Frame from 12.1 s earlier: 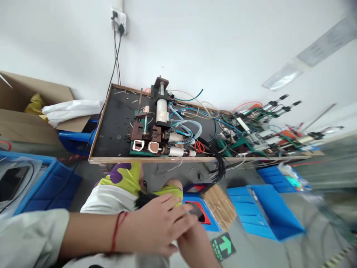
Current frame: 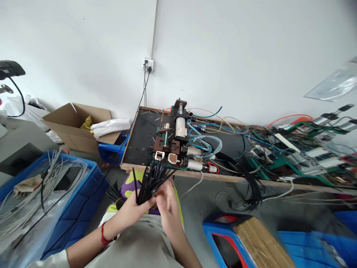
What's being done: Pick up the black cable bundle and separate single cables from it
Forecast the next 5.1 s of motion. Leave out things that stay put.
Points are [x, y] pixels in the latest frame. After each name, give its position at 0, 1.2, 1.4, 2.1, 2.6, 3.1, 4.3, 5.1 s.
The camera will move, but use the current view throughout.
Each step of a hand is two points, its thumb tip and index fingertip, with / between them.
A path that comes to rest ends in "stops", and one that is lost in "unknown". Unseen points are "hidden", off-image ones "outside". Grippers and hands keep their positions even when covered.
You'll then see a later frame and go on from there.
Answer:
black cable bundle: [150, 186] [118, 156] [118, 154] [137, 153] [140, 154] [140, 154] [156, 174] [142, 169]
single black cable: hidden [139, 177] [138, 178] [168, 170] [167, 167] [166, 167] [176, 194] [175, 184]
left hand: [156, 198]/[157, 199] [135, 161]/[133, 166] [135, 159]/[132, 165] [151, 157]/[149, 160] [155, 159]/[152, 164] [153, 159]/[150, 161] [165, 185]/[161, 194] [156, 175]/[156, 181]

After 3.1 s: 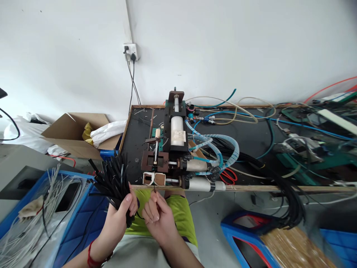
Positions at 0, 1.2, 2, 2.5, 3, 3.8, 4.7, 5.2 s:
black cable bundle: [115, 185] [139, 211] [119, 208] [106, 198] [105, 190] [109, 190] [119, 207] [106, 199]
single black cable: [155, 197] [167, 246] [165, 227] [165, 217] [178, 211] [177, 211] hidden hidden
single black cable: hidden hidden [158, 222] [133, 224] [154, 197] [153, 193] hidden hidden
left hand: [132, 191]/[133, 189] [151, 232]/[146, 244] [137, 218]/[140, 224] [129, 204]/[129, 206] [124, 196]/[126, 195] [127, 195]/[126, 214] [137, 221]/[141, 234] [128, 208]/[132, 215]
right hand: [156, 192]/[155, 202] [185, 236]/[190, 260] [159, 218]/[151, 222] [134, 225]/[136, 249] [155, 193]/[152, 201] [154, 189]/[150, 199] unknown

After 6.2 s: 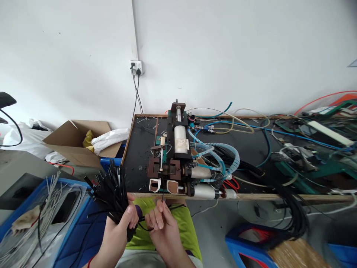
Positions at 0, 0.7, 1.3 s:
left hand: [132, 202]/[133, 201] [134, 204]/[135, 204] [132, 204]/[133, 221]

